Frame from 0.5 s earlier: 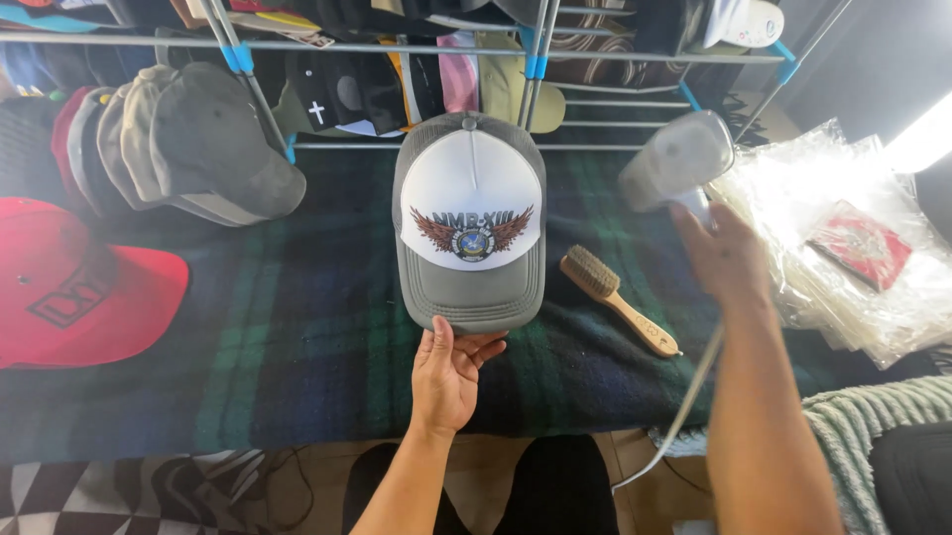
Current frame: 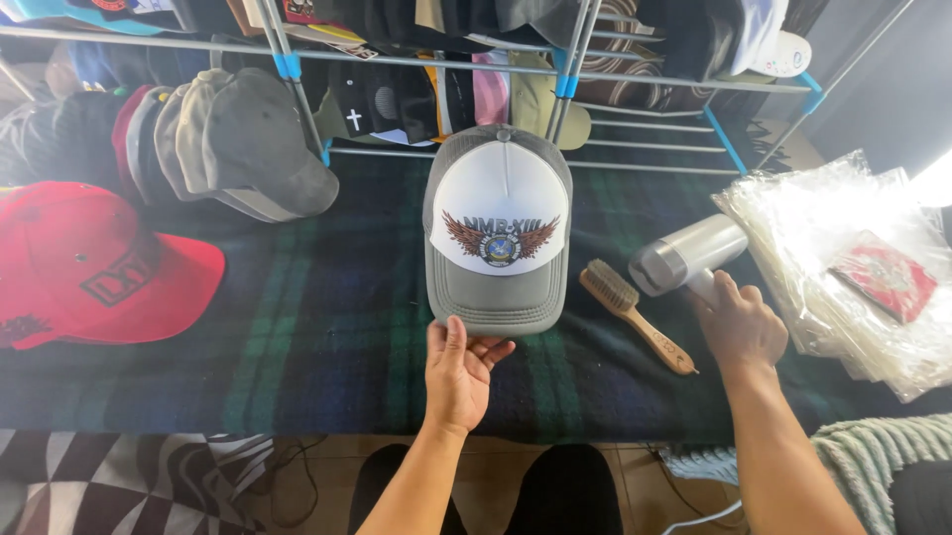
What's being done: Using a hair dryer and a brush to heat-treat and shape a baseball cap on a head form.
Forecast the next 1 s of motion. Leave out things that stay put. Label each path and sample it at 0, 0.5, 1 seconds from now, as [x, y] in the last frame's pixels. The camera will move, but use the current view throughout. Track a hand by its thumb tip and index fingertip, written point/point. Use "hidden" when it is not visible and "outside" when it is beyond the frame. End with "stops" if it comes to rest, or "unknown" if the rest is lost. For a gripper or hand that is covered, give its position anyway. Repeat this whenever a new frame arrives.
left hand: [453, 320]/[464, 318] [409, 142]/[416, 136] [411, 155]/[452, 170]
right hand: [688, 296]/[718, 277] [598, 174]/[599, 153] [574, 166]/[554, 188]

